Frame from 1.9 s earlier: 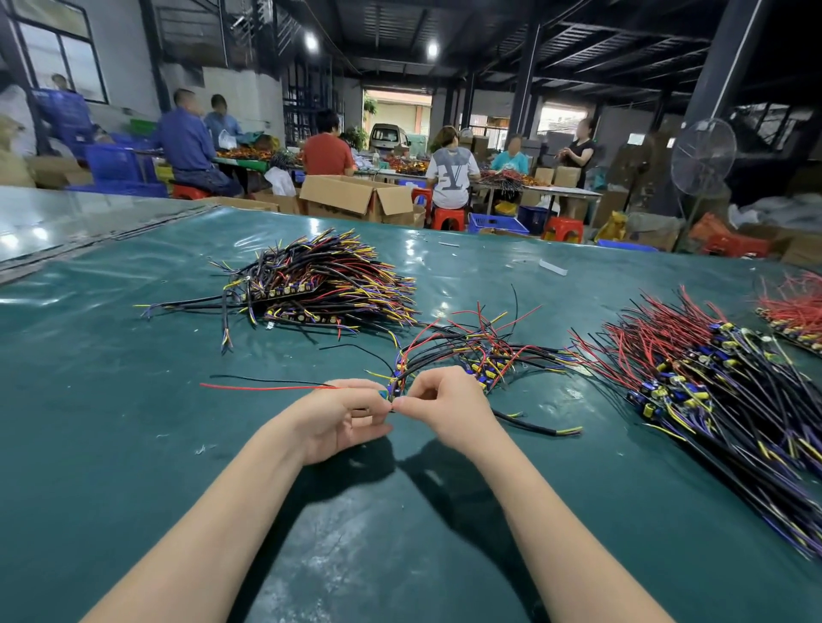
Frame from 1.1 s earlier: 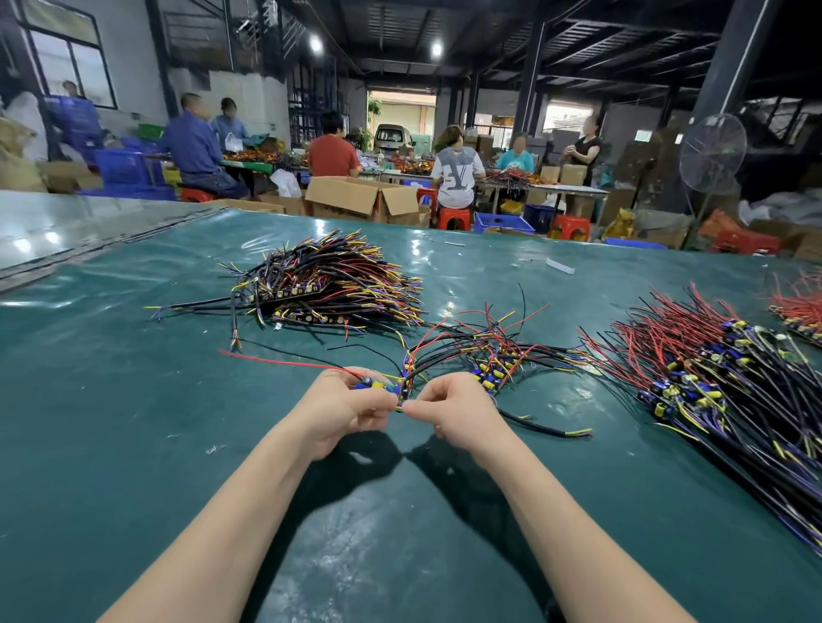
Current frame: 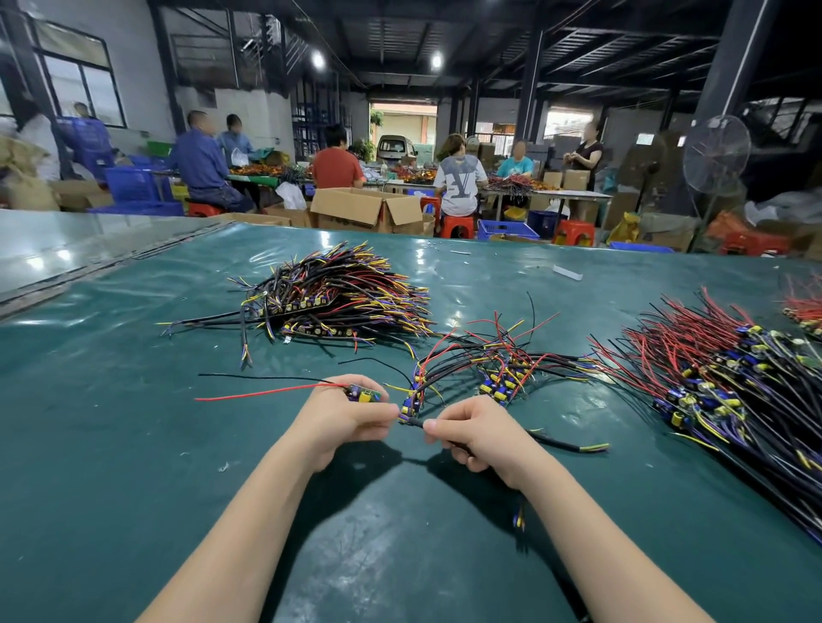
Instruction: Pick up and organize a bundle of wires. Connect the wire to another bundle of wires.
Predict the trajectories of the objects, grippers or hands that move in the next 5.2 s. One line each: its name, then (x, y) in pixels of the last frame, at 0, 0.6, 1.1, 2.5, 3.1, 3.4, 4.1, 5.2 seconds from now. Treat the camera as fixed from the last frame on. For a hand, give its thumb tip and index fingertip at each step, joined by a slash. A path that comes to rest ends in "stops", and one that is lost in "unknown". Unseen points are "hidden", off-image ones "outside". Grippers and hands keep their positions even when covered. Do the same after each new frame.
small circuit board with red wires and black cable: (363, 394) (322, 362) (296, 357) (322, 353) (302, 348) (294, 351) (288, 353) (277, 353)
left hand: (396, 414)/(385, 402) (349, 365)/(332, 359) (322, 357)/(308, 358) (346, 365)/(328, 351) (321, 356)/(285, 346) (318, 356)/(275, 346) (310, 352)/(280, 354) (296, 350)/(292, 354)
right hand: (421, 427)/(428, 445) (432, 416)/(450, 440) (423, 408)/(453, 438) (426, 418)/(429, 441) (405, 400)/(423, 431) (419, 419)/(432, 437) (432, 399)/(437, 411) (400, 444)/(409, 467)

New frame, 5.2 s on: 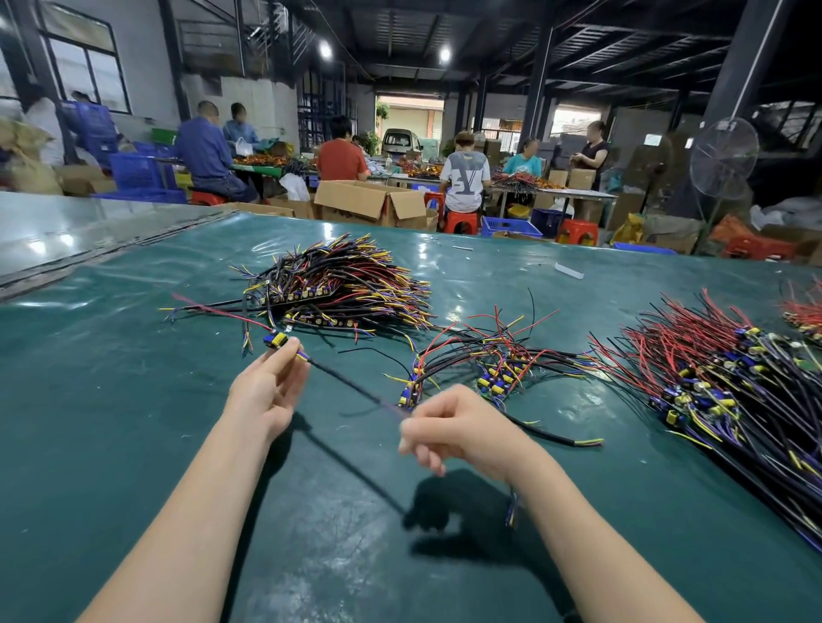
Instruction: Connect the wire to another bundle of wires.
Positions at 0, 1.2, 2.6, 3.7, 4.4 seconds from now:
small circuit board with red wires and black cable: (277, 340) (433, 408) (423, 410) (426, 370) hidden
left hand: (297, 339)/(292, 342) (422, 429)/(425, 442) (401, 428)/(408, 447) (436, 402)/(440, 399) (428, 387)/(436, 400)
right hand: (397, 432)/(405, 455) (444, 386)/(435, 392) (484, 357)/(474, 381) (417, 365)/(423, 367) (685, 323)/(685, 320)

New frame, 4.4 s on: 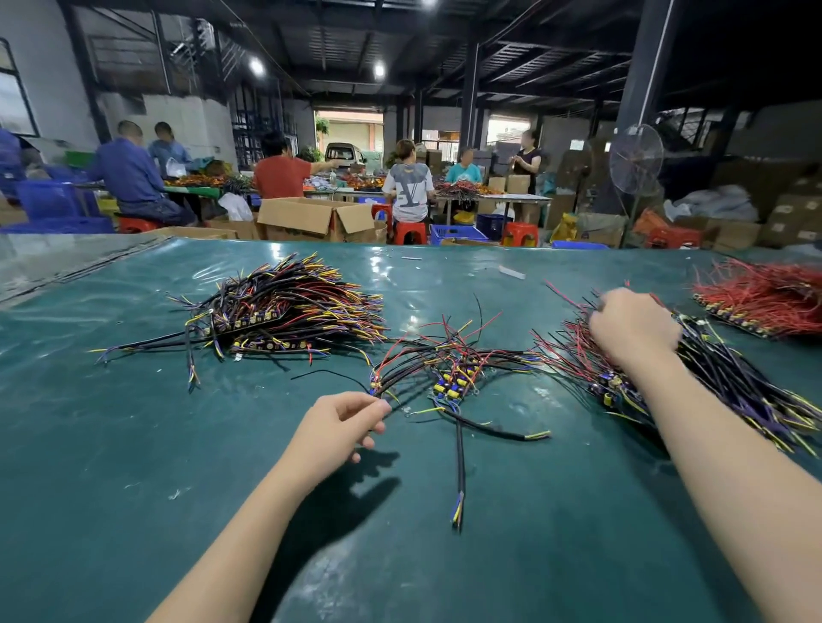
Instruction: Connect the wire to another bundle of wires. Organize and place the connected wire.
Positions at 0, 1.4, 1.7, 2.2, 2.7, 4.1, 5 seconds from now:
small circuit board with red wires and black cable: hidden (330, 396) (330, 364) (385, 393) (390, 408) (398, 391) (398, 408)
circuit board piece with curved red and black wires: (378, 384) (312, 396) (315, 372) (353, 406) (360, 419) (335, 406) (270, 432)
small loose bundle of wired circuit boards: (457, 371) (428, 390) (423, 390) (438, 374) stops
left hand: (383, 402)/(392, 414) (308, 393)/(315, 392) (314, 374)/(316, 356) (372, 413)/(379, 398) (384, 428)/(381, 413) (364, 430)/(369, 405) (349, 382)/(330, 333)
right hand: (607, 316)/(607, 313) (421, 409)/(427, 411) (414, 385)/(408, 386) (387, 389)/(384, 382) (393, 415)/(390, 407) (401, 394)/(402, 380) (396, 416)/(400, 398)

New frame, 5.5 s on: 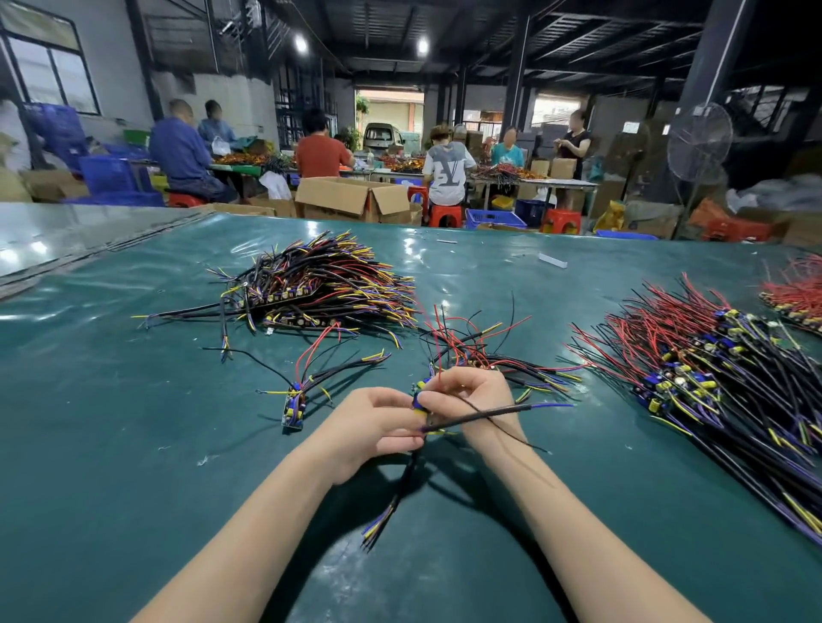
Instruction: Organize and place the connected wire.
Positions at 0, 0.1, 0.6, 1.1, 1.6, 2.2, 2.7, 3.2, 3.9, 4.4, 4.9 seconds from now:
small circuit board with red wires and black cable: (421, 401) (420, 407) (408, 399) (405, 406) (396, 413) (392, 406) (391, 413) (391, 421) (412, 429) (406, 431) (411, 426)
left hand: (423, 425)/(424, 412) (410, 442)/(425, 412) (420, 398)/(429, 403) (412, 394)/(414, 403) (410, 413)/(415, 415) (412, 407)/(416, 400) (409, 405)/(415, 415) (403, 400)/(418, 414) (423, 410)/(443, 415) (422, 420)/(433, 433) (431, 408)/(456, 420)
right hand: (418, 399)/(419, 396) (419, 393)/(425, 393) (417, 393)/(416, 391) (418, 384)/(426, 382) (441, 370)/(448, 371) (454, 369)/(470, 367) (432, 377)/(438, 373) (406, 393)/(411, 388) (477, 357)/(488, 355) (489, 358)/(503, 351) (505, 351)/(513, 348)

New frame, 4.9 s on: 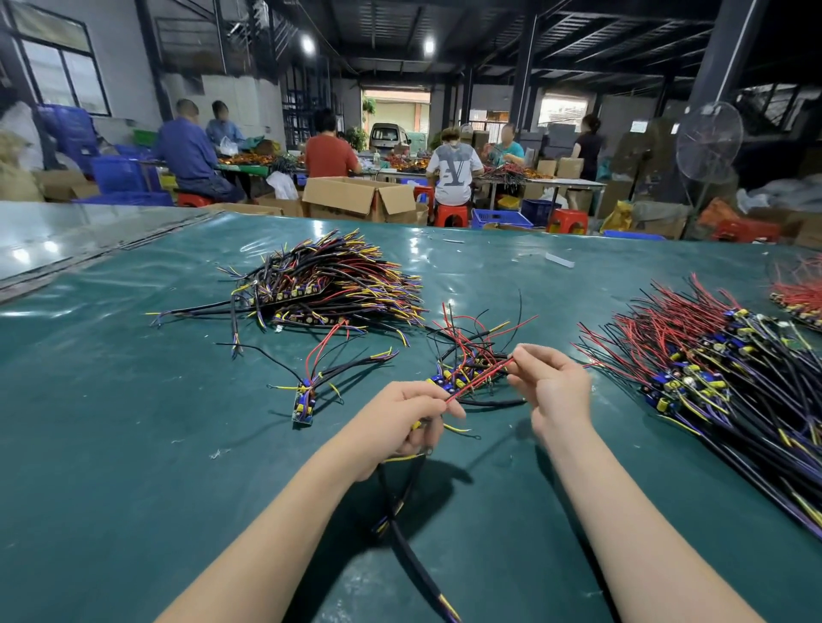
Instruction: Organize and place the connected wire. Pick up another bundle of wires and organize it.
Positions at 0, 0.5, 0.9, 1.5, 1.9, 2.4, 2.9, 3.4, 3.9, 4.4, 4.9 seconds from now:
small circuit board with red wires and black cable: (419, 421) (416, 409) (415, 404) (416, 426) (418, 436) (416, 416) (421, 445) (376, 368) (370, 381) (380, 370) (387, 361)
left hand: (438, 404)/(464, 415) (424, 394)/(438, 393) (428, 397)/(444, 401) (436, 418)/(444, 423) (435, 430)/(444, 427) (431, 408)/(442, 403) (442, 445)/(449, 440) (372, 348)/(372, 348) (391, 380)/(374, 366) (389, 352)/(370, 348) (407, 386)/(404, 381)
right hand: (512, 348)/(521, 345) (431, 385)/(431, 386) (426, 379)/(427, 383) (496, 344)/(503, 346) (504, 350)/(506, 352) (457, 357)/(453, 367) (509, 351)/(509, 354) (398, 413)/(401, 428) (402, 405)/(402, 403) (419, 400)/(417, 409) (427, 386)/(430, 391)

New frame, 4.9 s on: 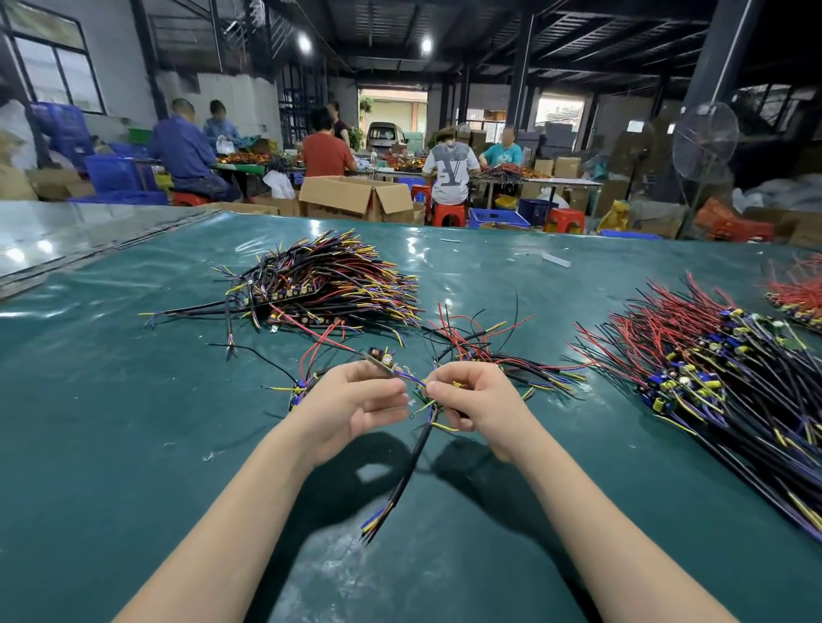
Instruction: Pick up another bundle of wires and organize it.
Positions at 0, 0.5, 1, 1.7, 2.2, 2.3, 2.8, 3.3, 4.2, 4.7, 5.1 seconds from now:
small circuit board with red wires and black cable: (383, 362) (394, 343) (417, 352) (380, 363) (381, 365) (381, 362) (387, 357) (381, 364) (335, 362) (290, 364) (279, 360)
left hand: (402, 388)/(400, 383) (414, 373)/(404, 364) (417, 385)/(412, 384) (401, 362)/(394, 367) (403, 368)/(397, 369) (402, 365)/(389, 364) (400, 368)/(388, 351) (382, 351)/(385, 360) (334, 340)/(341, 354) (286, 346)/(296, 351) (271, 340)/(281, 340)
right hand: (423, 388)/(426, 393) (418, 385)/(420, 392) (423, 394)/(423, 402) (418, 384)/(416, 391) (418, 395)/(422, 392) (418, 393)/(420, 388) (413, 388)/(420, 388) (407, 389)/(419, 387) (390, 413)/(383, 429) (371, 424)/(385, 442) (357, 446)/(376, 465)

